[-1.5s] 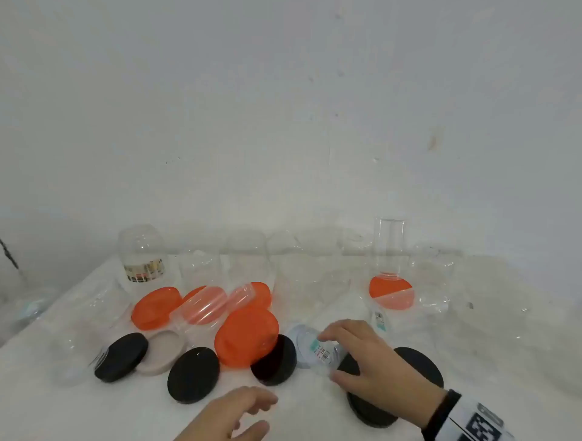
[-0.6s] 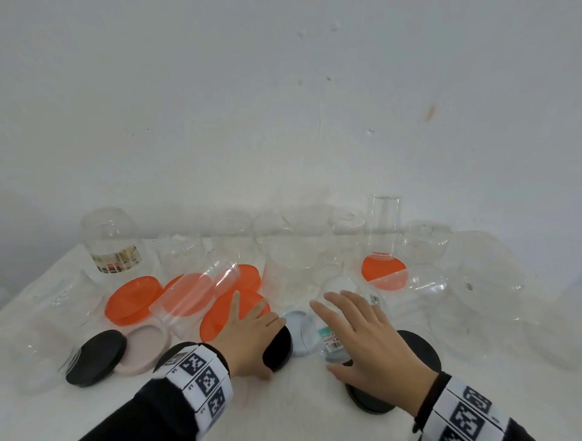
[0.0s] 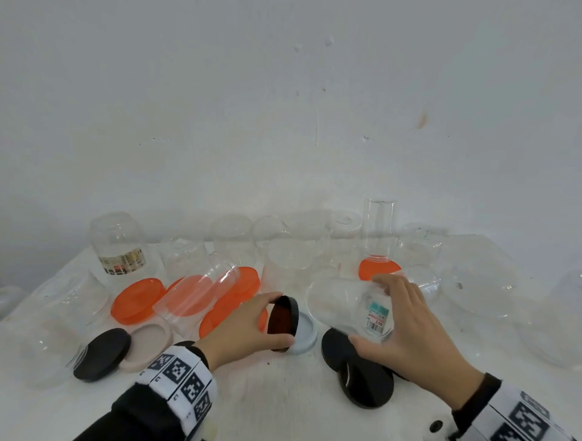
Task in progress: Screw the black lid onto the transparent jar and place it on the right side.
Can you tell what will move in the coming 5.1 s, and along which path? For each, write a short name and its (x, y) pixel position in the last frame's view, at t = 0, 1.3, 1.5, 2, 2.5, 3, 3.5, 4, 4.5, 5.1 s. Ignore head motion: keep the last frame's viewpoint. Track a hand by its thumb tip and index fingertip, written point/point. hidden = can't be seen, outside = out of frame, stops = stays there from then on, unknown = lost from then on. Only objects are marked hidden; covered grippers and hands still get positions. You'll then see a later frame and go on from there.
black lid: (284, 323) (242, 283) (247, 287) (260, 297) (283, 310) (283, 311) (278, 313) (271, 317) stops
transparent jar with teal sticker: (350, 307) (292, 333) (285, 335) (293, 333) (285, 352) (285, 353) (281, 353) stops
left hand: (295, 337)/(285, 291) (243, 276)/(240, 255) (253, 283)/(249, 255) (279, 297)/(270, 270) (301, 333)/(292, 275) (305, 335)/(284, 272) (292, 362)/(273, 294) (292, 365)/(271, 305) (297, 359)/(271, 298) (297, 359)/(274, 301)
right hand: (350, 344)/(365, 280) (287, 397)/(300, 340) (279, 398)/(295, 333) (275, 377)/(289, 304) (270, 374)/(281, 303) (270, 373)/(283, 304) (277, 344)/(267, 274) (274, 343)/(239, 294) (271, 346)/(239, 301) (276, 342)/(240, 297)

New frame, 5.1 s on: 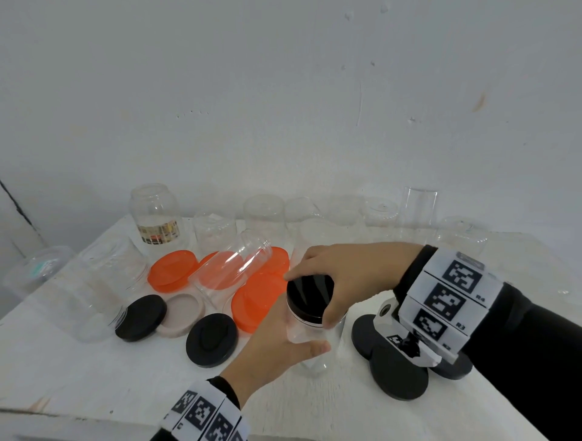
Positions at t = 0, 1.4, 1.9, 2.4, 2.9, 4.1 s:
right hand: (316, 323)/(278, 276) (311, 326)/(276, 283) (299, 326)/(281, 266) (296, 324)/(285, 273) (287, 322)/(295, 276) (288, 321)/(289, 268)

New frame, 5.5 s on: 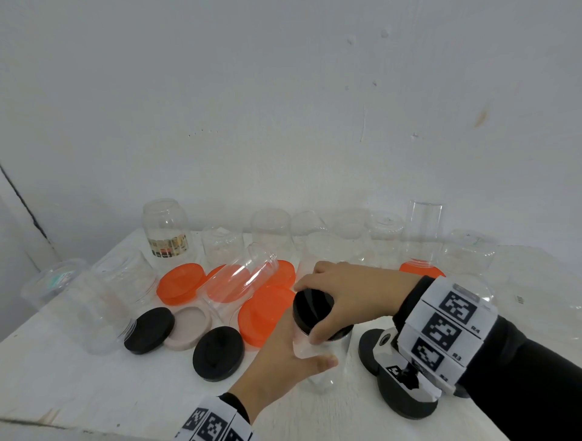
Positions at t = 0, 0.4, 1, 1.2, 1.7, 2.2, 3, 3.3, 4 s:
right hand: (304, 337)/(289, 288) (319, 339)/(286, 288) (309, 337)/(287, 290) (298, 335)/(296, 286) (300, 338)/(298, 289) (295, 337)/(300, 291) (316, 341)/(283, 290) (310, 342)/(284, 291) (300, 333)/(290, 283)

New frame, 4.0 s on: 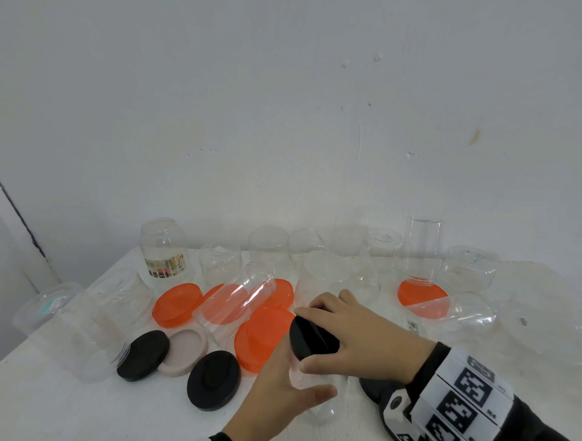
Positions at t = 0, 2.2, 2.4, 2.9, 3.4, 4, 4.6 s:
black lid: (316, 340) hidden hidden hidden (539, 239) stops
transparent jar with teal sticker: (318, 380) hidden hidden hidden (524, 272) stops

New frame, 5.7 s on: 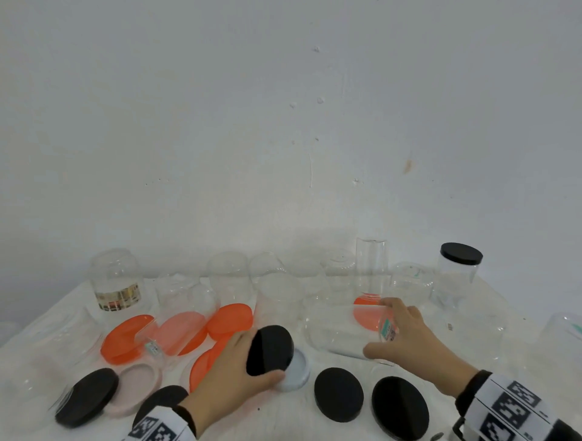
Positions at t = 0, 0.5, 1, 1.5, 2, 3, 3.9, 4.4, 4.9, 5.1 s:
black lid: (270, 351) (234, 316) (230, 306) (245, 304) (265, 322) (285, 342) (279, 346) (279, 349) stops
transparent jar with teal sticker: (351, 326) (312, 352) (280, 362) (275, 363) (281, 373) (284, 387) stops
left hand: (285, 371)/(266, 323) (243, 317)/(235, 305) (236, 302)/(233, 303) (251, 306)/(239, 290) (280, 339)/(278, 308) (300, 367)/(282, 307) (294, 395)/(275, 327) (294, 392)/(277, 327) stops
right hand: (362, 350)/(373, 302) (330, 381)/(334, 355) (289, 403)/(295, 378) (274, 428)/(284, 363) (271, 406)/(280, 331) (274, 399)/(285, 328) (268, 372)/(250, 318) (282, 368)/(246, 330) (284, 367)/(241, 342) (267, 373)/(243, 332)

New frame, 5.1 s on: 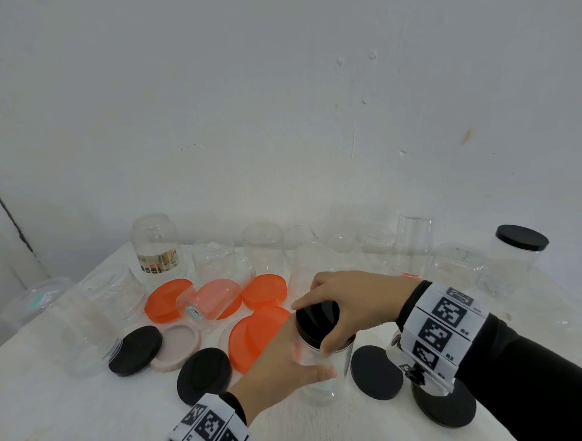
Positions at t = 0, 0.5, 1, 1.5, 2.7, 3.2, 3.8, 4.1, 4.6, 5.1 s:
right hand: (312, 348)/(285, 304) (315, 351)/(292, 299) (316, 351)/(293, 301) (313, 352)/(292, 301) (293, 341)/(311, 302) (299, 346)/(310, 300) (306, 348)/(299, 299) (299, 341)/(305, 300) (292, 328)/(314, 293) (291, 341)/(307, 298)

